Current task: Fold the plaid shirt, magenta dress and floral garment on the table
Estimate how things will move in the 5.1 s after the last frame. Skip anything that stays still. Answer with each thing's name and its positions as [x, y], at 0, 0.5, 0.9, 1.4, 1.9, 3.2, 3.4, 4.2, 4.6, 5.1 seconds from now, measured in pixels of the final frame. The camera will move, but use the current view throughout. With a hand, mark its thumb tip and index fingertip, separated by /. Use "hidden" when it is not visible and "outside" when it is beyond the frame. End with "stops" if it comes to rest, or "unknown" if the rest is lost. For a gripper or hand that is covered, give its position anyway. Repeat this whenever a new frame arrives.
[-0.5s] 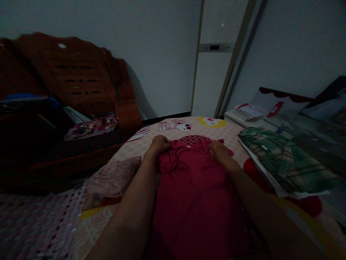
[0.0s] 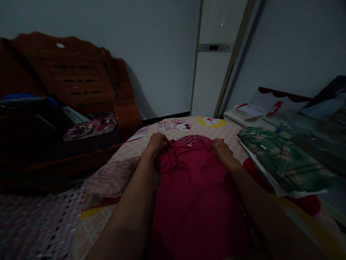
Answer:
left hand: [165, 144]/[167, 143] [163, 140]/[166, 137] [162, 136]/[166, 134] [168, 137]/[167, 137] [167, 136]/[166, 138] [169, 141]/[173, 133] [167, 137]/[170, 136] [162, 140]/[161, 141] [159, 137]/[159, 135] [163, 143]/[157, 148]
right hand: [214, 147]/[212, 150] [215, 144]/[211, 144] [216, 144]/[212, 145] [208, 150]/[206, 146] [210, 146]/[206, 145] [200, 138]/[197, 131] [206, 138]/[202, 135] [236, 145]/[233, 141] [206, 154]/[200, 150] [190, 164]/[186, 156]

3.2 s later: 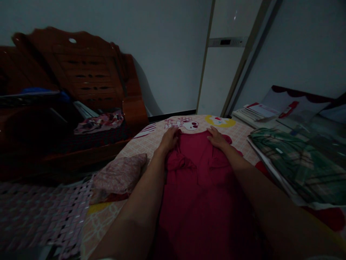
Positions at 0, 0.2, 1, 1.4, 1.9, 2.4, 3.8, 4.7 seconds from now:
left hand: [176, 139]/[180, 130] [175, 135]/[177, 134] [168, 138]/[168, 139] [166, 134]/[166, 132] [170, 141]/[163, 145] [159, 148]/[160, 148] unknown
right hand: [208, 137]/[205, 130] [215, 137]/[210, 134] [247, 147]/[244, 143] [216, 155]/[209, 150] [197, 164]/[193, 156] [197, 164]/[193, 156] [198, 164]/[193, 156] [233, 143]/[231, 140]

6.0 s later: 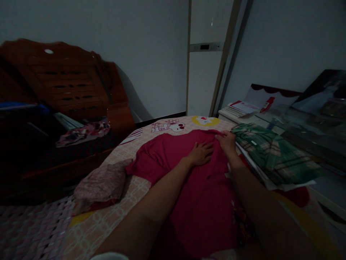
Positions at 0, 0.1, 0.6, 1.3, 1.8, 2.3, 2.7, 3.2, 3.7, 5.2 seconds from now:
magenta dress: [197, 188] [197, 188] [197, 188] [197, 189] [197, 188] [197, 189] [197, 188] [198, 188] [197, 189] [187, 190]
left hand: [212, 157]/[215, 152] [212, 159]/[215, 152] [214, 166]/[219, 153] [213, 163]/[217, 151] [215, 164]/[217, 150] [213, 164]/[218, 163] [215, 170]/[221, 165] [205, 157]/[207, 148] [198, 146]/[195, 138] [153, 160]/[155, 153]
right hand: [216, 136]/[217, 136] [215, 138]/[217, 138] [216, 137]/[215, 138] [217, 156]/[212, 143] [219, 156]/[212, 146] [220, 150]/[214, 142] [217, 150]/[212, 144] [215, 145]/[217, 147] [208, 141]/[204, 137] [166, 164]/[161, 167]

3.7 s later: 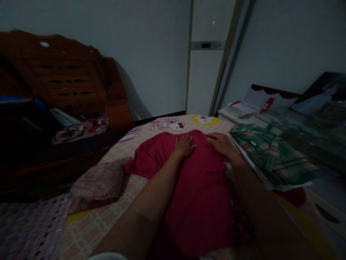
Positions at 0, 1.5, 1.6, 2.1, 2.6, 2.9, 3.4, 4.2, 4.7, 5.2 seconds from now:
magenta dress: [196, 188] [186, 189] [186, 189] [186, 189] [185, 189] [185, 190] [186, 189] [188, 188] stops
left hand: [197, 145]/[194, 138] [152, 159]/[155, 151] [153, 152]/[157, 144] [154, 147]/[155, 143] [152, 142]/[153, 138] [152, 141]/[153, 137] [158, 136]/[159, 130] [157, 141]/[155, 135] [158, 134]/[160, 130] [155, 138]/[158, 136]
right hand: [207, 140]/[204, 137] [165, 163]/[160, 166] [166, 164]/[162, 170] [164, 163]/[158, 167] [156, 167]/[158, 151] [156, 172]/[155, 158] [176, 151]/[179, 154] [181, 149]/[184, 153] [181, 146]/[182, 151] [180, 144]/[179, 139]

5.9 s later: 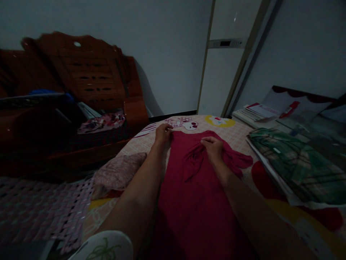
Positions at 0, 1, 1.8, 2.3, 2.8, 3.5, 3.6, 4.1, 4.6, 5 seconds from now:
left hand: [171, 132]/[173, 130] [175, 139]/[178, 138] [175, 137]/[177, 138] [175, 130]/[178, 129] [165, 130]/[167, 130] [171, 132]/[171, 128] [169, 133]/[170, 130] [171, 133]/[172, 130] [170, 134]/[172, 132] [189, 137]/[191, 137]
right hand: [202, 140]/[201, 140] [202, 147]/[199, 143] [202, 146]/[199, 142] [203, 143]/[201, 140] [204, 144]/[202, 141] [202, 143]/[201, 138] [202, 143]/[201, 138] [197, 163]/[198, 163] [202, 161]/[203, 161] [198, 164]/[198, 164]

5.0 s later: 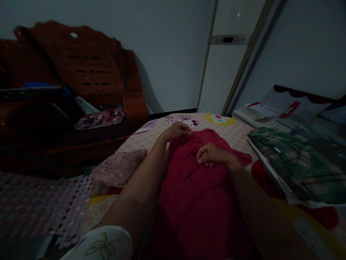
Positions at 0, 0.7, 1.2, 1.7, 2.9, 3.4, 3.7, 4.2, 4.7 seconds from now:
left hand: [189, 134]/[192, 134] [190, 150]/[192, 149] [190, 149]/[192, 148] [190, 147]/[191, 145] [187, 137]/[187, 137] [187, 134]/[186, 134] [190, 139]/[192, 135] [182, 134]/[184, 132] [180, 135]/[183, 133]
right hand: [198, 162]/[198, 162] [194, 177]/[187, 181] [199, 177]/[196, 180] [202, 141]/[203, 145] [201, 151]/[196, 139] [202, 150]/[202, 153] [206, 154]/[207, 157] [195, 154]/[201, 158] [203, 163]/[208, 163]

